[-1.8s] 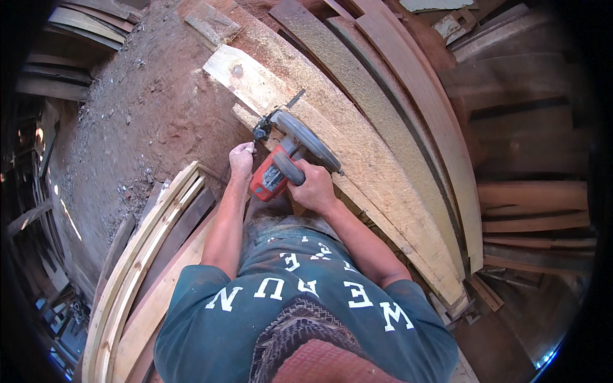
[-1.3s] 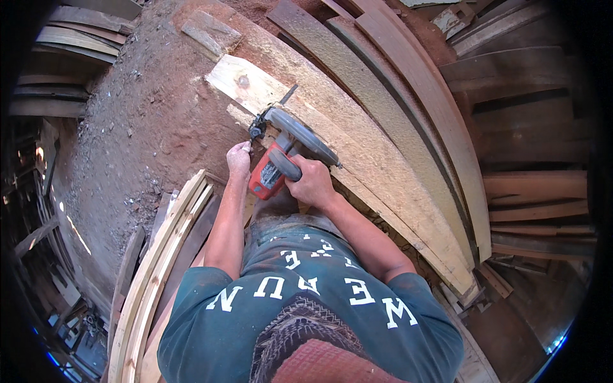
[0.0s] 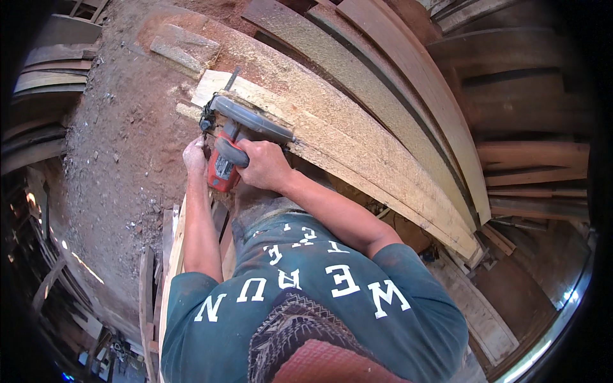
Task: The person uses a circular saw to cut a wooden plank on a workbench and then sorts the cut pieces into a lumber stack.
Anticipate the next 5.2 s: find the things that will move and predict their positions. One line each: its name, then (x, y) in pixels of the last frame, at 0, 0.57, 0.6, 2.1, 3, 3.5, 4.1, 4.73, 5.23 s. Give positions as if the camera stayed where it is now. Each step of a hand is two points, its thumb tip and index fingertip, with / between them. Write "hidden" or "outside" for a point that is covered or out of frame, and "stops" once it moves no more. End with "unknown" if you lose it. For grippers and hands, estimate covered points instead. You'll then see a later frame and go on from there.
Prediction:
red circular saw: (237, 137) (228, 125) (226, 125) (335, 176) (329, 212) (319, 223) (250, 174) (234, 147) (235, 142)
narrow pale wood strip: (335, 169) (335, 169) (335, 169) (337, 188) (218, 177) (191, 213) (167, 260) (97, 247) (119, 257)
left hand: (201, 138)/(206, 136) (198, 123)/(203, 124) (195, 122)/(200, 123) (299, 154)/(302, 153) (77, 139)/(84, 132) (62, 189)/(63, 190) (77, 240)/(77, 246) (91, 271)/(92, 281) (95, 281)/(96, 294)
right hand: (240, 163)/(239, 152) (229, 148)/(229, 136) (226, 147)/(226, 135) (345, 198)/(355, 183) (339, 235)/(348, 229) (332, 242)/(336, 238) (264, 185)/(267, 181) (246, 153)/(246, 148) (244, 145)/(245, 140)

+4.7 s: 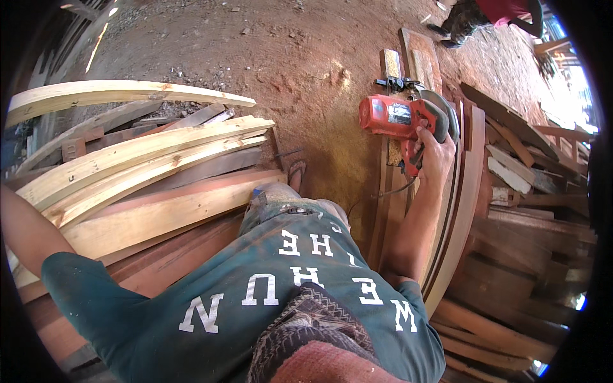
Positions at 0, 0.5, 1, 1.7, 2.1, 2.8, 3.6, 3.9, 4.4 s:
red circular saw: (409, 117) (400, 113) (392, 135) (387, 164) (374, 183) (374, 267) (355, 325) (348, 334) (354, 342)
narrow pale wood strip: (67, 94) (82, 132) (85, 135) (89, 140) (409, 357) stops
long pale wooden plank: (426, 81) (426, 81) (426, 81) (426, 81) (426, 81) (426, 81) (442, 287) (439, 287) (437, 298)
left hand: (29, 124)/(20, 142) (24, 144)/(13, 165) unknown
right hand: (420, 127)/(422, 124) (411, 121)/(413, 119) (405, 140)/(406, 137) (395, 170)/(395, 161) (381, 189)/(383, 180) (363, 276)/(367, 271) (352, 326)/(349, 326) (347, 335)/(344, 334) (353, 345)/(350, 344)

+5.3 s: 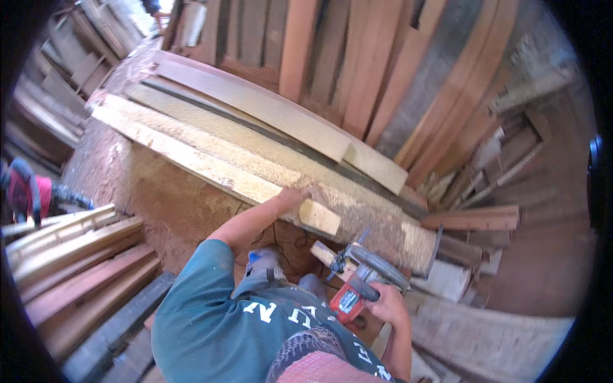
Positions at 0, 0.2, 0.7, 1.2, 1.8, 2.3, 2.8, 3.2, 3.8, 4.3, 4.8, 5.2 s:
red circular saw: (360, 280) (375, 276) (382, 269) (385, 265) (375, 257) (365, 256) (364, 260) (350, 264) (368, 257) (357, 262) (347, 259) (338, 257)
long pale wooden plank: (216, 169) (218, 191) (251, 210) (228, 199) (234, 203) (241, 201) (260, 202) (233, 198) (247, 209) (263, 205) (254, 202) (253, 201)
left hand: (294, 221)/(306, 193) (291, 230)/(307, 202) (294, 213)/(282, 218) (305, 208)/(304, 210) (298, 209)/(298, 212) (283, 203)/(285, 206) (272, 203)/(272, 205) (263, 202)/(245, 197) (287, 204)/(289, 182) (271, 208)/(271, 187) (268, 210)/(269, 187) (267, 211)/(273, 190)
right hand: (363, 301)/(364, 288) (382, 299)/(379, 285) (398, 289)/(392, 275) (396, 281)/(393, 270) (390, 273)/(384, 260) (378, 269)/(372, 256) (376, 273)/(372, 260) (365, 275)/(363, 262) (380, 271)/(380, 261) (370, 276)/(370, 267) (360, 273)/(359, 264) (350, 271)/(350, 262)

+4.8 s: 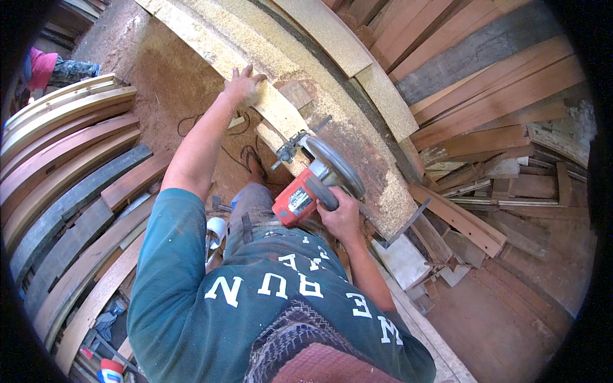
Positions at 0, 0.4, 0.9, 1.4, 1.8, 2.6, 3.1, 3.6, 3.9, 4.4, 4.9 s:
red circular saw: (313, 180) (304, 173) (298, 167) (294, 163) (291, 158) (262, 123) (263, 125) (257, 120) (261, 124) (231, 93) (238, 95)
long pale wooden plank: (222, 59) (219, 56) (216, 55) (218, 58) (217, 54) (204, 44) (214, 53) (212, 51) (215, 55) (204, 43) (211, 48)
left hand: (254, 98)/(265, 77) (252, 99)/(267, 80) (252, 95)/(267, 83) (258, 96)/(269, 86) (257, 94)/(270, 85) (238, 72)/(249, 67) (245, 76)/(256, 71) (240, 61)/(240, 59) (250, 62)/(246, 64) (238, 49)/(235, 52) (236, 43)/(233, 47)
right hand: (320, 201)/(324, 191) (310, 194)/(314, 184) (302, 189)/(305, 176) (295, 183)/(300, 171) (292, 176)/(296, 164) (262, 144)/(265, 130) (256, 146)/(260, 131) (251, 143)/(256, 128) (258, 147)/(262, 133) (229, 115)/(233, 103) (235, 119)/(239, 105)

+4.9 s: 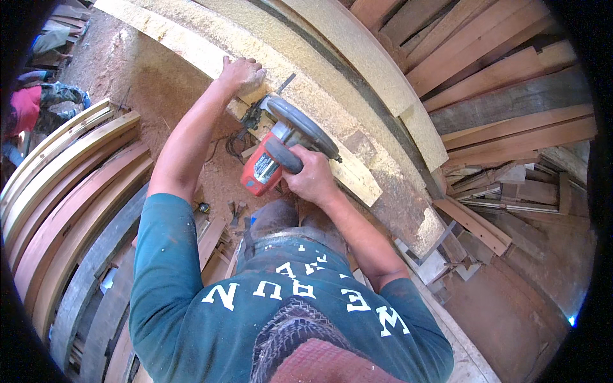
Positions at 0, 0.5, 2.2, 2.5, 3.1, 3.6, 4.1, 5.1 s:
red circular saw: (282, 143) (267, 131) (269, 137) (269, 138) (253, 123) (236, 107) (222, 91) (207, 83)
left hand: (261, 71)/(256, 73) (254, 77)/(255, 71) (227, 117)/(224, 116) (235, 124)/(236, 130) (220, 118)/(225, 123) (208, 101)/(212, 107) (198, 87)/(201, 93) (186, 85)/(190, 89)
right hand: (283, 170)/(284, 154) (265, 159)/(266, 143) (276, 162)/(278, 150) (273, 160)/(273, 148) (251, 141)/(252, 128) (230, 120)/(231, 110) (213, 100)/(216, 89) (195, 91)/(199, 83)

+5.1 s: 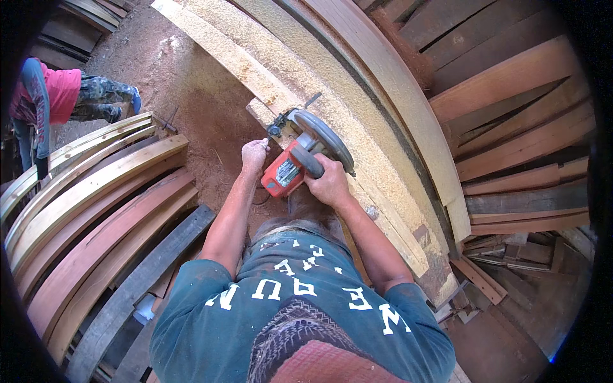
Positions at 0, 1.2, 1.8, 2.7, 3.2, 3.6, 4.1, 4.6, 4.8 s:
red circular saw: (301, 152) (291, 149) (274, 139) (236, 106) (240, 106) (237, 97) (223, 89) (216, 79) (213, 75)
left hand: (266, 138)/(269, 143) (254, 135)/(256, 142) (241, 129)/(244, 134) (212, 103)/(215, 105) (214, 102)/(218, 104) (211, 94)/(214, 96) (201, 87)/(204, 90) (196, 80)/(198, 83) (193, 76)/(196, 79)
right hand: (306, 172)/(309, 164) (293, 172)/(295, 158) (276, 161)/(276, 146) (223, 116)/(226, 104) (229, 117)/(232, 106) (226, 107)/(228, 96) (210, 97)/(213, 87) (202, 86)/(204, 77) (197, 82)/(200, 72)

